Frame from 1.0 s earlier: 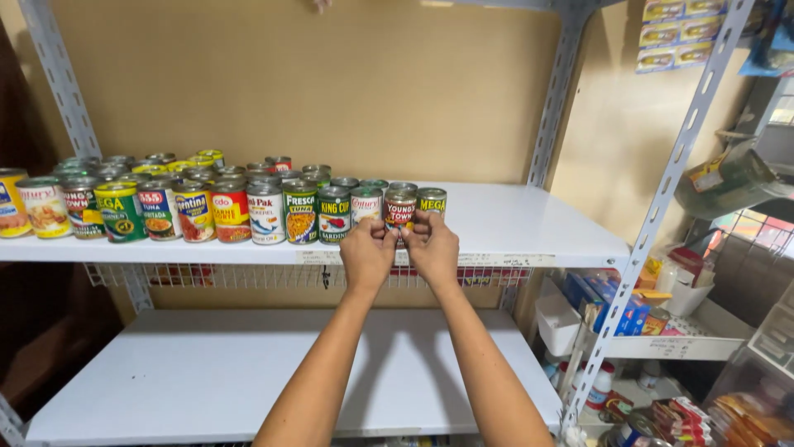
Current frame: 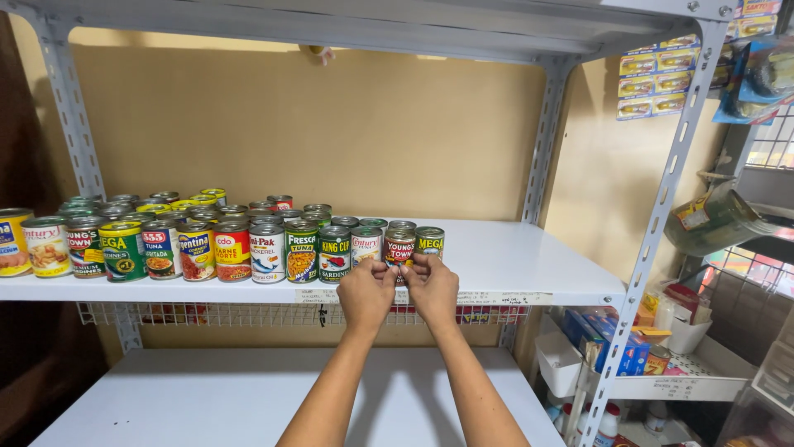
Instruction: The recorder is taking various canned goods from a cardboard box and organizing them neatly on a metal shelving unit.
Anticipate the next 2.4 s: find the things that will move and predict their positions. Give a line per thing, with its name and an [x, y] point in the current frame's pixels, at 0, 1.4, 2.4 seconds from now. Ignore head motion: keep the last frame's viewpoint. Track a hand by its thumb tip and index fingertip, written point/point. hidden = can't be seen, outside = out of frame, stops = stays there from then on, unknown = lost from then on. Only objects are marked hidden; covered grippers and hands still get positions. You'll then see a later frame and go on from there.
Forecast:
red Young's Town can: [399, 252] [407, 267] hidden
left hand: [396, 268]/[384, 270] [249, 407]/[256, 400] outside
right hand: [404, 268]/[415, 258] [262, 411]/[257, 402] outside

